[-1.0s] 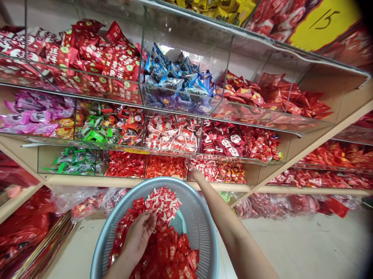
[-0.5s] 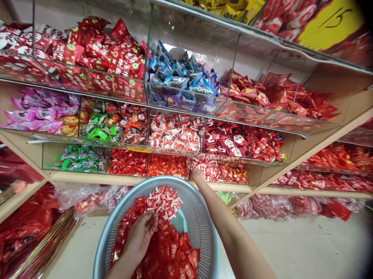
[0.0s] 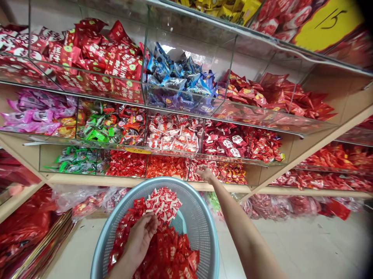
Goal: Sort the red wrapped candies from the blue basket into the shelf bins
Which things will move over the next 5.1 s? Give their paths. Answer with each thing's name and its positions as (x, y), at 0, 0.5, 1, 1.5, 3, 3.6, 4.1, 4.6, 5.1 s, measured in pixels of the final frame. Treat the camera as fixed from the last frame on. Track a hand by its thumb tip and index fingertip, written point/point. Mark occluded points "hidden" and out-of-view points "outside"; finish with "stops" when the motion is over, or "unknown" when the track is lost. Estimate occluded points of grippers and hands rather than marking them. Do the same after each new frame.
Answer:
handful of red-and-white wrapped candies: (200, 170) (195, 189) (172, 210) (177, 209) (176, 208) (176, 213) (176, 213) (172, 194) (161, 188)
left hand: (150, 219)/(152, 214) (159, 217)/(160, 214) (167, 217)/(167, 222) (150, 202)/(150, 205) (148, 198)/(145, 207) (151, 200)/(150, 200) (131, 194)/(131, 191) (125, 196)/(127, 192) (124, 197)/(127, 193)
right hand: (193, 169)/(198, 168) (195, 182)/(195, 183) (168, 208)/(169, 208) (176, 202)/(175, 204) (170, 205)/(170, 211) (169, 211)/(171, 211) (170, 210)/(174, 214) (167, 194)/(170, 196) (157, 185)/(160, 191)

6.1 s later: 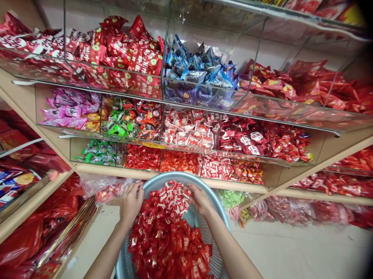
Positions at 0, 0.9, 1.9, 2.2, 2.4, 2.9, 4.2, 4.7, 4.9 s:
handful of red-and-white wrapped candies: (188, 193) (172, 186) hidden hidden hidden hidden hidden hidden hidden
handful of red-and-white wrapped candies: hidden hidden hidden hidden hidden (207, 161) (205, 191) (186, 200) (187, 200)
left hand: (142, 187)/(144, 185) (142, 188)/(144, 185) (143, 188)/(144, 185) (143, 188)/(144, 185) (143, 188)/(144, 185) (143, 189)/(144, 186) (144, 187)/(146, 184) (183, 209)/(182, 200) (181, 210)/(181, 204)
right hand: (187, 184)/(187, 185) (172, 186)/(171, 186) (210, 170)/(208, 167) (205, 172)/(203, 159) (203, 173)/(201, 159) (203, 172)/(200, 160) (207, 182)/(204, 184) (186, 193)/(182, 196) (186, 196)/(182, 198)

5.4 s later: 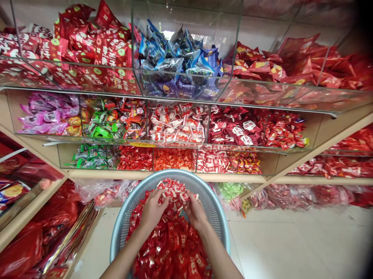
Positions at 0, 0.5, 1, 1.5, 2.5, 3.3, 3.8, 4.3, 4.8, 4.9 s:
handful of red-and-white wrapped candies: (189, 198) (189, 199) (186, 199) (185, 199) (187, 199) (184, 200) (185, 197) (180, 191) (181, 191) (184, 190)
left hand: (169, 197)/(170, 193) (170, 190)/(172, 186) (178, 203)/(180, 196) (169, 201)/(170, 196) (150, 199)/(155, 195) (161, 193)/(162, 193) (136, 188)/(136, 182) (136, 189)/(138, 184) stops
right hand: (185, 191)/(186, 193) (186, 191)/(186, 193) (183, 193)/(183, 197) (181, 193)/(179, 200) (182, 193)/(181, 198) (181, 196)/(180, 199) (183, 191)/(182, 195) (175, 181)/(175, 189) (175, 179)/(177, 187) (181, 182)/(182, 186)

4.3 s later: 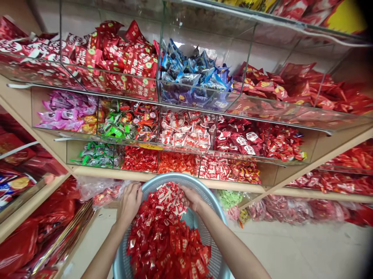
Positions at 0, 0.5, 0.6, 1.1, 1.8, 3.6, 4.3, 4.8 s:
handful of red-and-white wrapped candies: (183, 195) (184, 195) (187, 194) (192, 190) (186, 196) hidden hidden hidden
right hand: (178, 185)/(178, 192) (179, 183)/(180, 191) (184, 185)/(185, 190) (192, 187)/(192, 190) (187, 198)/(184, 201) (212, 154)/(212, 157) unknown

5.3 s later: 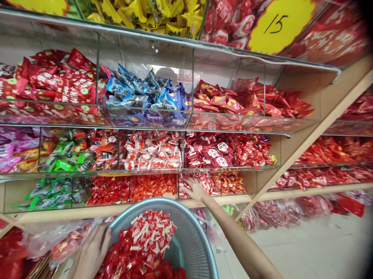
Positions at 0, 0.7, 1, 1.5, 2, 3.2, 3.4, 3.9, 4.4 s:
handful of red-and-white wrapped candies: hidden hidden hidden hidden hidden hidden hidden (197, 179) (203, 197)
right hand: (184, 185)/(183, 178) (187, 184)/(192, 180) unknown

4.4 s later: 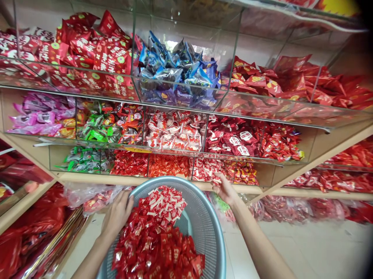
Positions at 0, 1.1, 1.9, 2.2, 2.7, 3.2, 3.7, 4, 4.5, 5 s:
handful of red-and-white wrapped candies: (216, 181) (171, 217) (182, 213) (183, 212) (181, 203) (179, 207) (178, 206) (180, 201) stops
left hand: (132, 198)/(133, 194) (151, 208)/(151, 204) (156, 199)/(161, 195) (157, 200)/(162, 194) (127, 195)/(127, 189) (125, 198)/(126, 191) (125, 199)/(128, 193) stops
right hand: (214, 173)/(214, 176) (168, 211)/(166, 210) (179, 212)/(178, 209) (180, 210)/(179, 205) (176, 201)/(181, 203) (173, 200)/(176, 204) (172, 198)/(174, 203) (173, 194)/(175, 200) (176, 199)/(176, 203) (173, 195)/(176, 199)

